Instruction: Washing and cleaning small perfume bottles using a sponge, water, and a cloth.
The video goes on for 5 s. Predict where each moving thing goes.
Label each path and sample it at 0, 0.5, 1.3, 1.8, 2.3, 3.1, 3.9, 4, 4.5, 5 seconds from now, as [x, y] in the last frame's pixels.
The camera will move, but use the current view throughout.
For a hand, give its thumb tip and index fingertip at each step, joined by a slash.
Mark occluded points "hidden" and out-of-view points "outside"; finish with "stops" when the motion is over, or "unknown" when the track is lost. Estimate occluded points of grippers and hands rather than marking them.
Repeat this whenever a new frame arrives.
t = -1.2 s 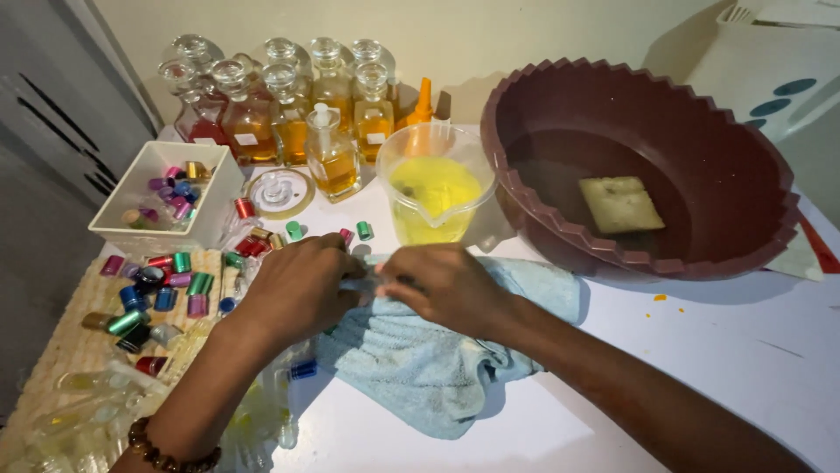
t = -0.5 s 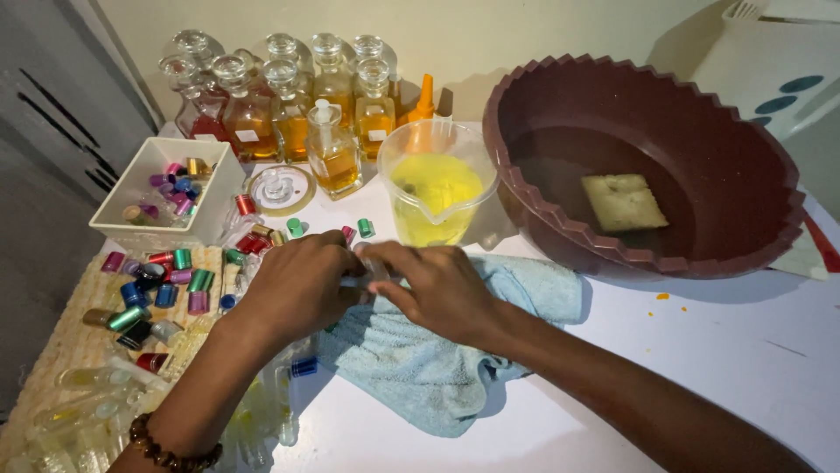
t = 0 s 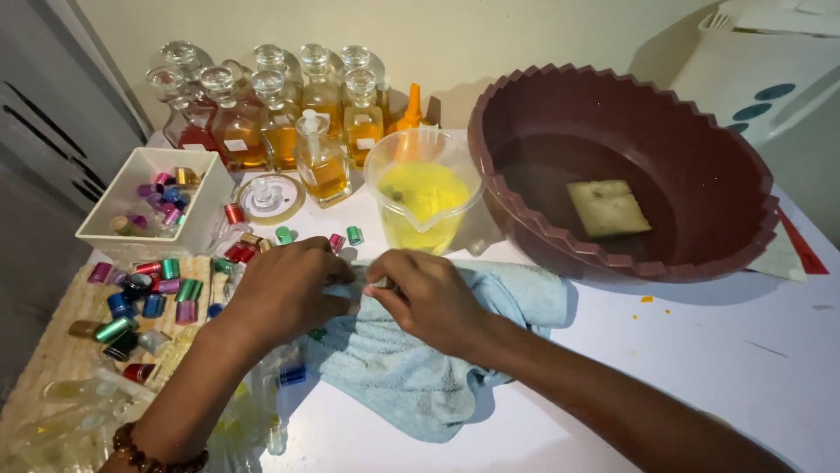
small clear glass perfume bottle: [364, 285] [382, 270] [450, 276] [452, 261] [449, 263] [444, 266] [428, 284] [434, 271] [442, 267] [451, 263]
light blue cloth: [423, 356] [423, 356] [435, 343] [443, 342] stops
left hand: [346, 303]/[347, 284] [358, 314]/[362, 291] [426, 367]/[427, 331] [419, 353]/[438, 312] [420, 351]/[438, 311] [433, 361]/[436, 315] [434, 364]/[428, 323] [432, 361]/[423, 326] [419, 358]/[427, 321] [412, 357]/[428, 319]
right hand: [364, 289]/[366, 275] [379, 279]/[365, 244] [440, 292]/[437, 265] [444, 278]/[445, 251] [433, 283]/[426, 260] [437, 281]/[440, 255] [435, 289]/[416, 266] [429, 286]/[425, 253] [432, 292]/[416, 268] [444, 276]/[446, 256]

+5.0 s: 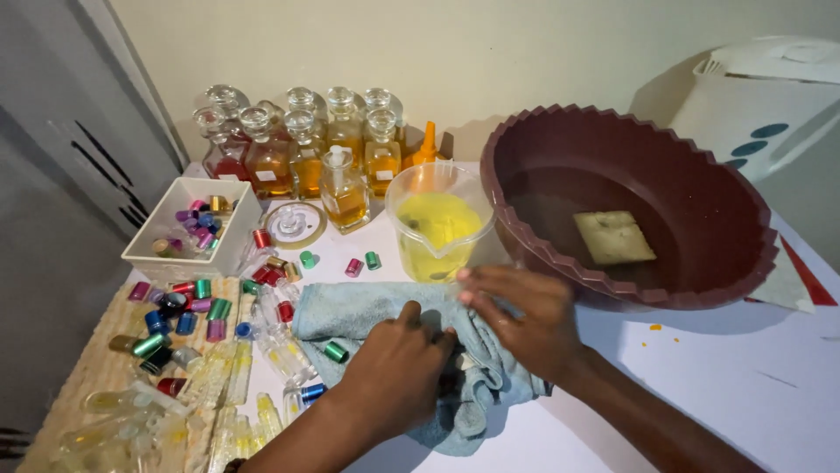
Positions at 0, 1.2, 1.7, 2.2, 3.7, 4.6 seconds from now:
small clear glass perfume bottle: [466, 286] [434, 309] [448, 297] [463, 289] [437, 298] [430, 311]
light blue cloth: [459, 365] [451, 365] [435, 363] stops
left hand: [426, 378]/[442, 341] [445, 368]/[417, 358] [426, 318]/[430, 309] [409, 326]/[409, 316] [397, 324]/[411, 309] [400, 325]/[411, 307]
right hand: [459, 299]/[461, 280] [442, 320]/[442, 299] [462, 289]/[464, 263] [460, 296]/[469, 265] [438, 300]/[443, 286] [433, 323]/[434, 306]

